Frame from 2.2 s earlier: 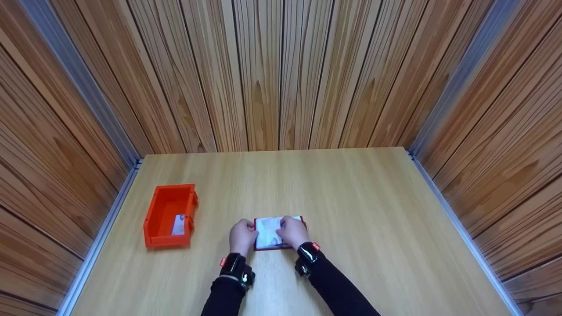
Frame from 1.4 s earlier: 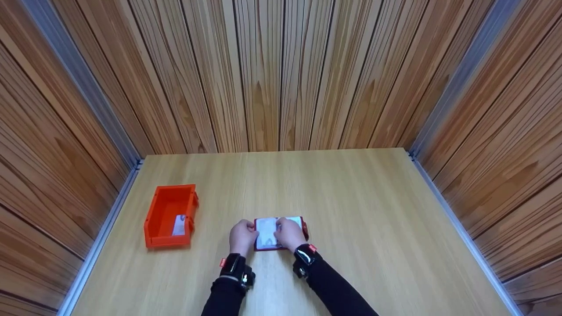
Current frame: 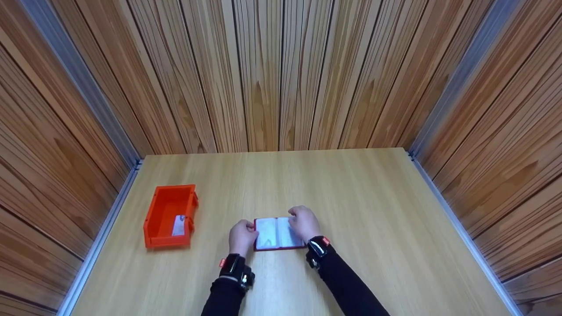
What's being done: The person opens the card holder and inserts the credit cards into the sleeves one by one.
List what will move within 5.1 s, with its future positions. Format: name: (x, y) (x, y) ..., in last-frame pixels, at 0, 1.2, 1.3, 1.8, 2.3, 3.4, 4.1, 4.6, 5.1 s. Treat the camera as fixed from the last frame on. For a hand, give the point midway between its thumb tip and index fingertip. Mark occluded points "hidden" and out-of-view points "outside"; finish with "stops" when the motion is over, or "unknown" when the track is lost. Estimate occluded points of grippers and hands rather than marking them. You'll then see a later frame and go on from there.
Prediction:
left hand: (259, 231) (259, 231) (259, 231) (259, 231) (259, 231) (286, 233) (287, 237) (284, 235) (277, 230)
right hand: (294, 217) (298, 224) (297, 224) (298, 228) (295, 228) (293, 228) (293, 228) (294, 220) (300, 216)

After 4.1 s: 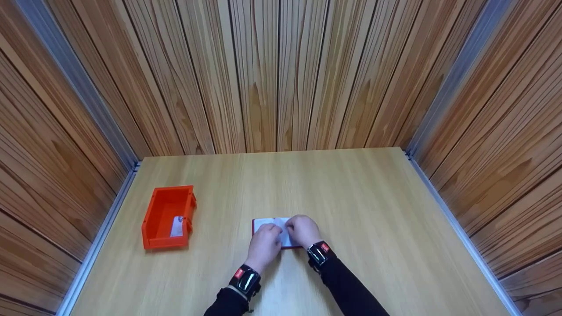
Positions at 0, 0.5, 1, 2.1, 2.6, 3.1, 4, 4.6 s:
left hand: (285, 237) (282, 235) (275, 230) (260, 235) (259, 236) (259, 237) (242, 220) (202, 204)
right hand: (292, 228) (292, 220) (298, 215) (302, 228) stops

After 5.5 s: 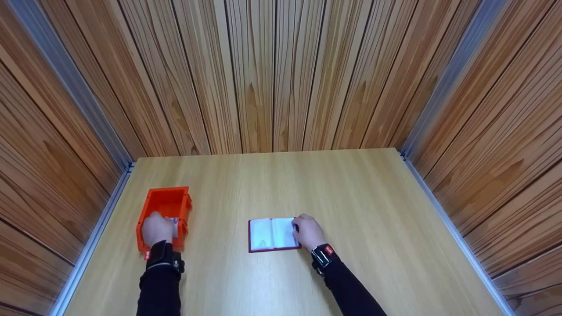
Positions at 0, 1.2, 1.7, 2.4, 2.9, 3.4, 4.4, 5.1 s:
white card with dark printed picture: (175, 227) (174, 222) (174, 221) (175, 220) (176, 221) (176, 221) (171, 199) (203, 196)
left hand: (170, 224) (175, 229) (176, 227) (179, 227) (178, 227) (177, 227) (167, 195) (198, 191)

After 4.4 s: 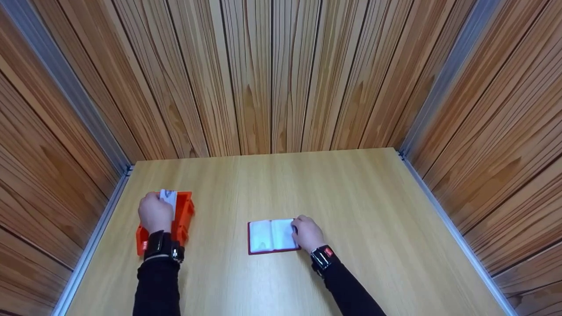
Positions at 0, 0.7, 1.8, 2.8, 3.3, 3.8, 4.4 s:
white card with dark printed picture: (169, 202) (202, 198) (251, 213) (272, 225) (272, 225) (279, 226) (279, 228)
left hand: (166, 199) (197, 193) (246, 208) (267, 220) (267, 220) (255, 225) (254, 234)
right hand: (297, 231) (297, 230) (297, 230) (283, 220) (284, 222) (290, 222) (290, 223)

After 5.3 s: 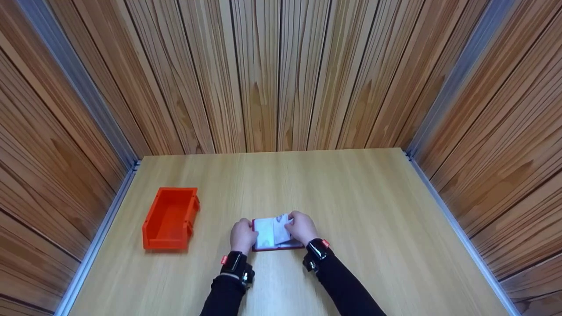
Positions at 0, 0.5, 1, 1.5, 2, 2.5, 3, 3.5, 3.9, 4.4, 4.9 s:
white card with dark printed picture: (282, 229) (281, 229) (280, 229) (279, 231) (275, 232) (270, 232) (267, 233) stops
right hand: (292, 224) (291, 225) (290, 224) (291, 227) (288, 229) (282, 228) (280, 230) (279, 232) (280, 234) (284, 222) (296, 220)

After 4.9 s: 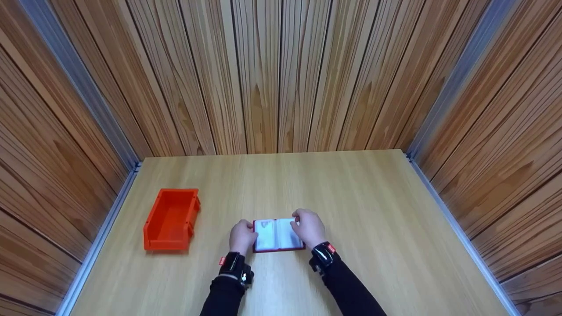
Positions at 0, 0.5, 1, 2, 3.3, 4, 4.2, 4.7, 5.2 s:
red card holder with clear sleeves: (278, 235) (278, 235) (278, 235) (278, 234) (278, 235) (280, 234) (282, 233) (287, 233) (289, 232)
left hand: (258, 231) (258, 232) (257, 232) (257, 231) (257, 235) (263, 226) (268, 223) (280, 221) (289, 228)
right hand: (297, 221) (304, 228) (311, 228) (321, 231) stops

